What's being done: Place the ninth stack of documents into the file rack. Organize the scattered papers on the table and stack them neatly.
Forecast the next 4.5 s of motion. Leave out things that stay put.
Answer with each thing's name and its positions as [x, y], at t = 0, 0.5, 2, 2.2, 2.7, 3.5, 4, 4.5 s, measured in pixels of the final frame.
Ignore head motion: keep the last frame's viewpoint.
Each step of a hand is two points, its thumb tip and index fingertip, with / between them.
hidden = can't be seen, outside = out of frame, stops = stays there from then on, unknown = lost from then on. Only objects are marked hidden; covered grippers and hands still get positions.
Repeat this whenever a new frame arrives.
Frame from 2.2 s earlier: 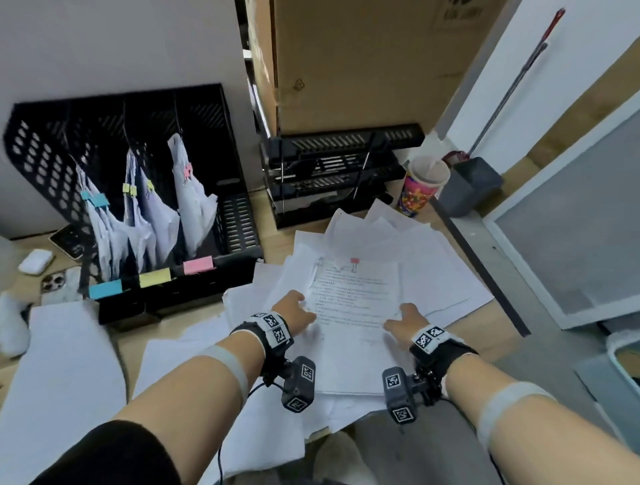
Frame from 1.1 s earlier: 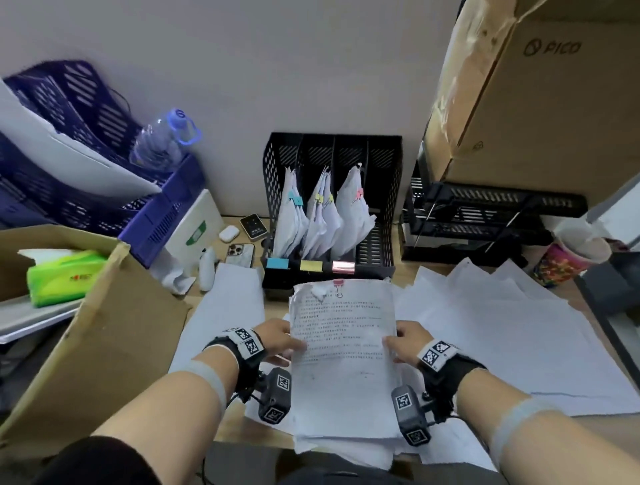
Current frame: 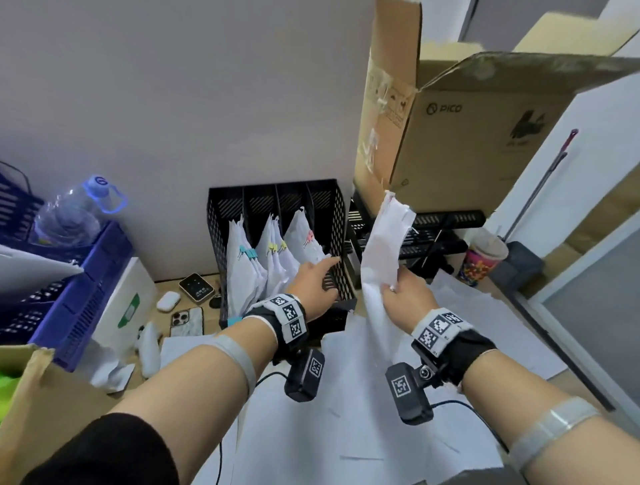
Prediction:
document stack with pink clip: [383, 265] [340, 240] [324, 262] stops
stack of loose white papers: [182, 348] [182, 348] [195, 400] [195, 401] [276, 409] [470, 364] [466, 342] [449, 364]
left hand: [334, 290]/[338, 260] [304, 266]/[294, 255] [186, 414]/[172, 393] [175, 432]/[169, 410] [238, 377]/[192, 357] [398, 360]/[388, 341] [401, 364]/[398, 360] [406, 344]/[387, 338]
right hand: [384, 281]/[380, 261] [350, 244]/[338, 235] [245, 407]/[251, 393] [229, 417]/[227, 410] [317, 391]/[309, 396] [508, 393]/[514, 398] [504, 363]/[503, 363] [500, 378]/[506, 377]

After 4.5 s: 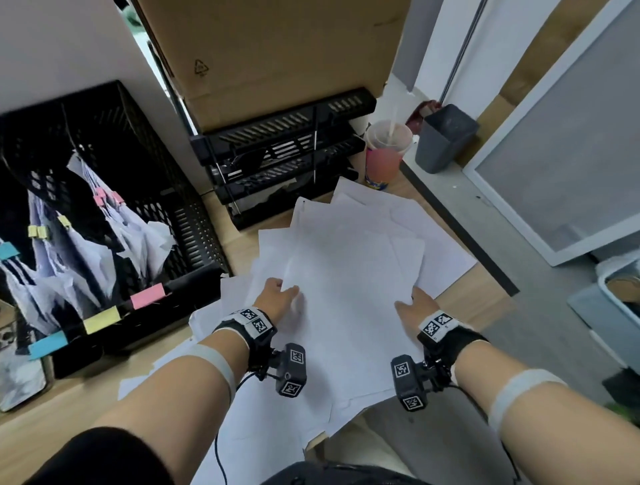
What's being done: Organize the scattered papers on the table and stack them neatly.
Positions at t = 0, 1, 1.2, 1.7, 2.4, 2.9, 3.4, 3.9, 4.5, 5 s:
stack of loose white papers: [348, 300] [363, 241] [368, 229] [357, 291] [299, 338] [309, 353] [268, 362] [205, 430] [196, 444] [322, 332]
left hand: [297, 291]/[281, 285] [300, 264]/[304, 250] [311, 262]/[294, 227] [322, 273]/[312, 248] [254, 338]/[239, 317] [228, 347]/[194, 333] [194, 368]/[196, 353] [109, 407]/[119, 416] [113, 382]/[130, 398] [240, 345]/[233, 351]
right hand: [401, 303]/[411, 294] [417, 263]/[417, 257] [407, 275]/[421, 262] [396, 307]/[403, 287] [337, 341]/[343, 332] [354, 346]/[346, 347] [318, 350]/[314, 345] [233, 371]/[232, 370] [222, 389]/[203, 382] [367, 315]/[372, 295]

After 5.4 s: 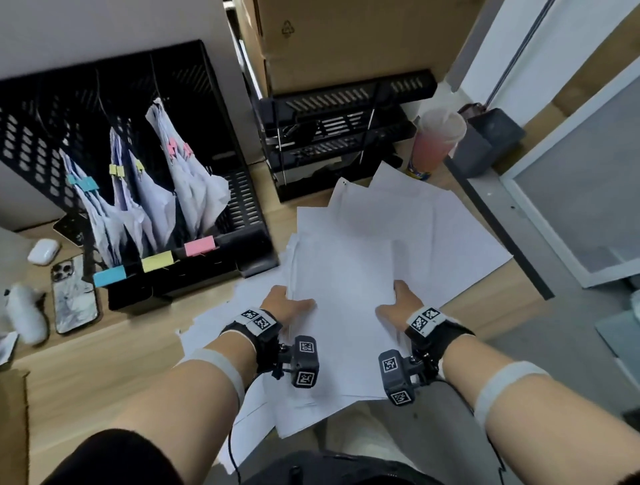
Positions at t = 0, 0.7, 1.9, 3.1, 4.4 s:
stack of loose white papers: [343, 315] [397, 278] [398, 220] [292, 356] [394, 273]
scattered white sheets: [405, 225] [405, 225] [405, 225] [405, 225] [318, 293]
left hand: [318, 304]/[304, 305] [341, 275]/[319, 267] [373, 202]/[354, 177] [248, 321]/[236, 310] [285, 291]/[286, 281]
right hand: [381, 310]/[391, 287] [437, 275]/[447, 267] [438, 236]/[455, 211] [334, 334]/[340, 321] [436, 244]/[425, 244]

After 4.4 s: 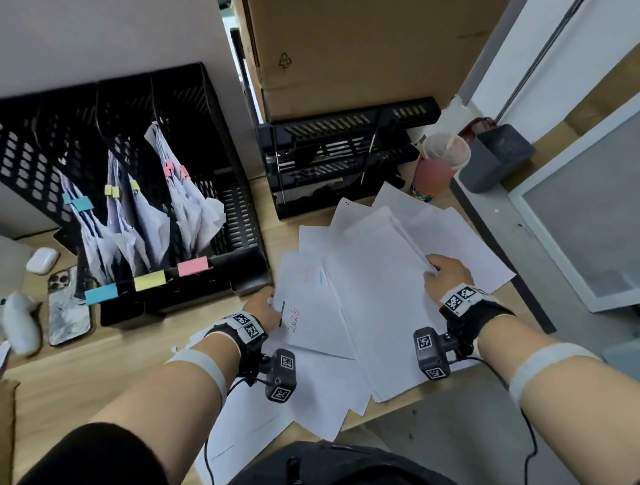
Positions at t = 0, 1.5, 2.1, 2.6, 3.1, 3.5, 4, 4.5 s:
stack of loose white papers: [390, 300] [335, 231] [351, 275] [363, 264] [462, 283] [445, 272] [438, 295] [362, 313]
scattered white sheets: [310, 320] [297, 385] [297, 385] [297, 385] [297, 385] [369, 308] [358, 296] [278, 396]
left hand: [278, 313]/[280, 302] [291, 182]/[311, 177] [329, 259]/[326, 240] [330, 242]/[331, 230] [363, 283]/[364, 263] [352, 284]/[353, 268] [346, 269]/[338, 254] [329, 290]/[314, 261]
right hand: [434, 274]/[423, 273] [368, 222]/[374, 198] [386, 292]/[399, 270] [396, 295]/[397, 309] [477, 307]/[479, 316] [468, 300]/[476, 303] [475, 325]/[496, 323] [392, 338]/[401, 340]

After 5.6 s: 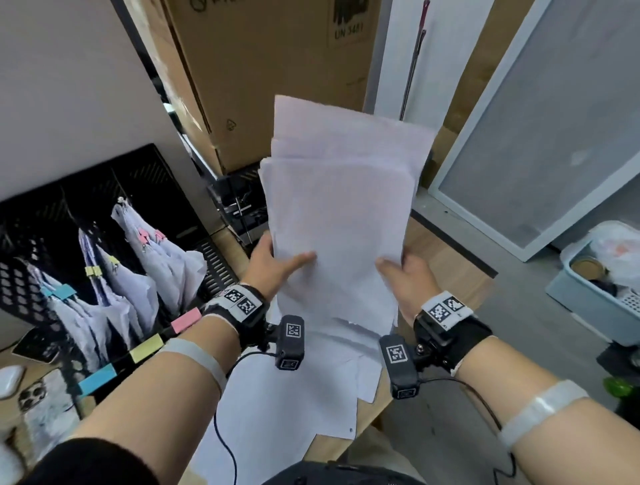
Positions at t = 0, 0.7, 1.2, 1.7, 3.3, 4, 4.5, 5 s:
stack of loose white papers: [338, 240] [349, 283] [353, 266] [349, 290] [296, 393] [241, 330] [282, 225] [326, 310]
left hand: [316, 255]/[295, 237] [324, 263]/[306, 239] [302, 263]/[296, 254] [297, 311]/[279, 298] [265, 370]/[230, 365] [195, 350]/[201, 338] [217, 266]/[215, 244] [287, 295]/[285, 281]
right hand: [376, 261]/[371, 254] [392, 278]/[394, 262] [398, 264]/[392, 264] [385, 277]/[383, 275] [323, 413]/[328, 406] [325, 414]/[326, 391] [332, 264]/[340, 242] [374, 321]/[380, 305]

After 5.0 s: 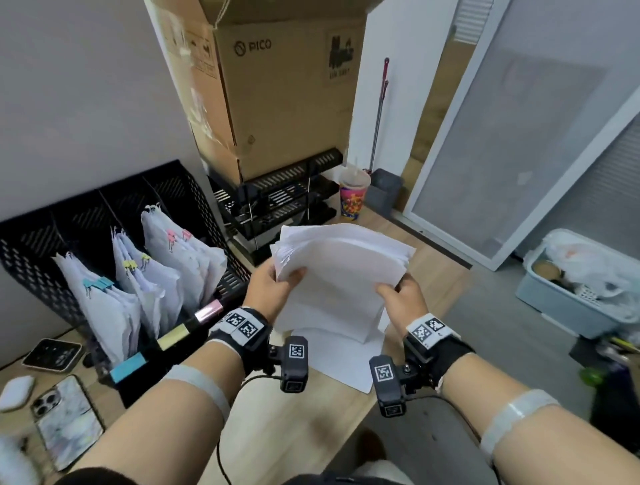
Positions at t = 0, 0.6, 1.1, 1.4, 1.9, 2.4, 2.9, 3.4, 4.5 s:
stack of loose white papers: [338, 283] [332, 285] [372, 258] [372, 285] [388, 304] [363, 328] [357, 318] [347, 257] [346, 270]
white paper sheet: [335, 248] [335, 248] [335, 248] [335, 248] [335, 248] [335, 248] [329, 248] [325, 187] [329, 176]
white paper sheet: [340, 358] [340, 358] [340, 358] [358, 346] [360, 354] hidden hidden hidden hidden
left hand: [306, 269]/[304, 259] [303, 276]/[298, 264] [323, 279]/[311, 268] [318, 310]/[309, 303] [319, 314]/[310, 307] [327, 318]/[321, 315] [335, 315]/[321, 312] [327, 265]/[317, 253] [308, 212]/[311, 218]
right hand: [378, 289]/[381, 278] [368, 301]/[365, 297] [403, 262]/[401, 266] [402, 285]/[403, 291] [413, 307]/[417, 311] [398, 325]/[395, 323] [392, 315]/[386, 304] [385, 268]/[380, 258] [380, 269]/[385, 277]

